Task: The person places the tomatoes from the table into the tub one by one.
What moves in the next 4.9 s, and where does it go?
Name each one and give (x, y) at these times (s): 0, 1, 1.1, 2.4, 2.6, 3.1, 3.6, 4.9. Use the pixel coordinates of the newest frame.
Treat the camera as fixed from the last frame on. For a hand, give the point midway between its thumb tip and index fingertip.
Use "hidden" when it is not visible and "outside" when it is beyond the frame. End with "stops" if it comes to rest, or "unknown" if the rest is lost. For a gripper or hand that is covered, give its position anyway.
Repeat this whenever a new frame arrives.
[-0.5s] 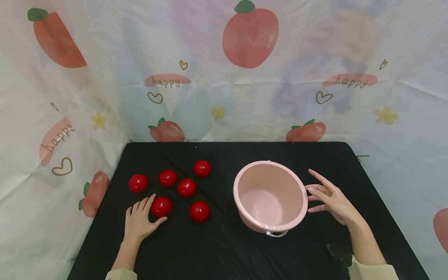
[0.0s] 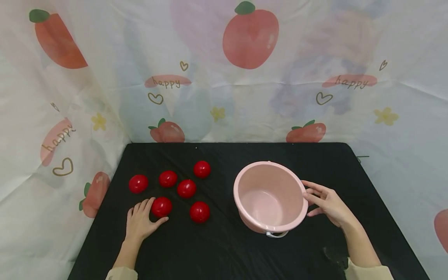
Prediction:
red tomato: (162, 207) (172, 190) (175, 187) (270, 186) (276, 194) (274, 204) (273, 206) (266, 196)
left hand: (170, 207) (180, 189) (183, 186) (275, 185) (282, 193) (281, 202) (278, 203) (248, 172)

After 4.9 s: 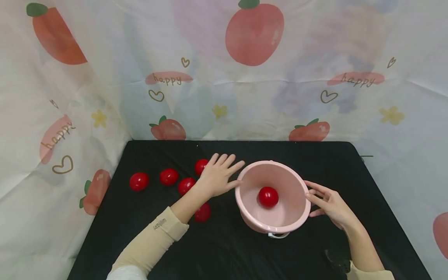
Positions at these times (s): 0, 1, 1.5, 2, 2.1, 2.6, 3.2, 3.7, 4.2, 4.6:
red tomato: (139, 182) (139, 182) (139, 182) (140, 180) (141, 180) (151, 165) (199, 155) (253, 171) (278, 193) (282, 206)
left hand: (250, 172) (148, 176) (146, 182) (148, 181) (149, 180) (159, 165) (205, 156) (258, 171) (283, 193) (287, 205)

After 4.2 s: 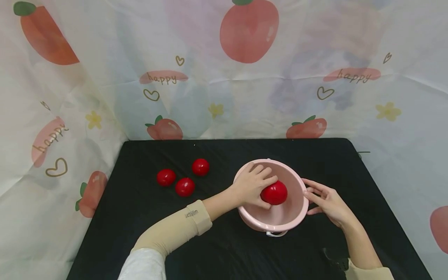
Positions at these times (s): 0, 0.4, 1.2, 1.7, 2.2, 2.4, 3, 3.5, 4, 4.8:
red tomato: (275, 192) (280, 204) (272, 214) (260, 215) stops
left hand: (281, 191) (285, 203) (279, 212) (281, 204) (254, 178) (235, 174) (207, 197) (208, 209) (206, 210) (206, 206)

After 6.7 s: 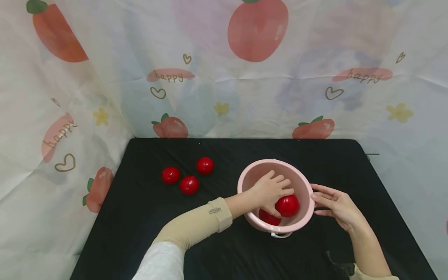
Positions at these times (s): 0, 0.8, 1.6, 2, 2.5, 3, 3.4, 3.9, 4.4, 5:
red tomato: (288, 205) (281, 212) stops
red tomato: (171, 175) (171, 175) (171, 175) (171, 175) (171, 175) (171, 175) (171, 174) (173, 173) (177, 161) (218, 150)
left hand: (293, 203) (288, 208) (272, 180) (206, 155) (178, 168) (179, 175) (179, 174) (181, 172) (186, 160) (224, 149)

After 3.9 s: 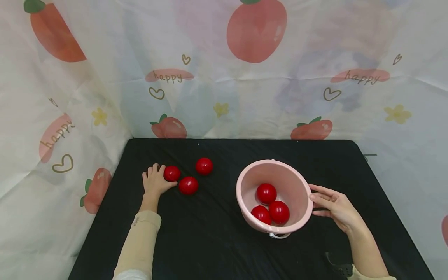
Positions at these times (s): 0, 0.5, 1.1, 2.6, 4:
red tomato: (172, 173) (176, 162) (218, 150) (283, 196) (281, 192)
left hand: (179, 173) (184, 161) (223, 150) (286, 195) (257, 164)

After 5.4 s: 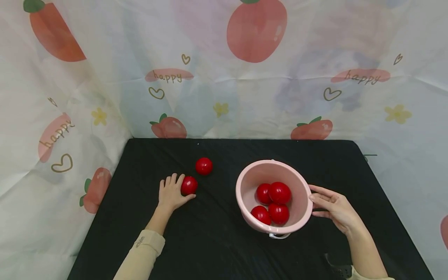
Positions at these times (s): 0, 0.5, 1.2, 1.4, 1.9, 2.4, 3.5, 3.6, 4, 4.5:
red tomato: (188, 185) (187, 184) (209, 162) (226, 161) (263, 181) (279, 206) (276, 216) stops
left hand: (197, 184) (195, 185) (216, 162) (232, 160) (268, 180) (283, 204) (281, 213) (280, 208) (264, 174) (222, 153)

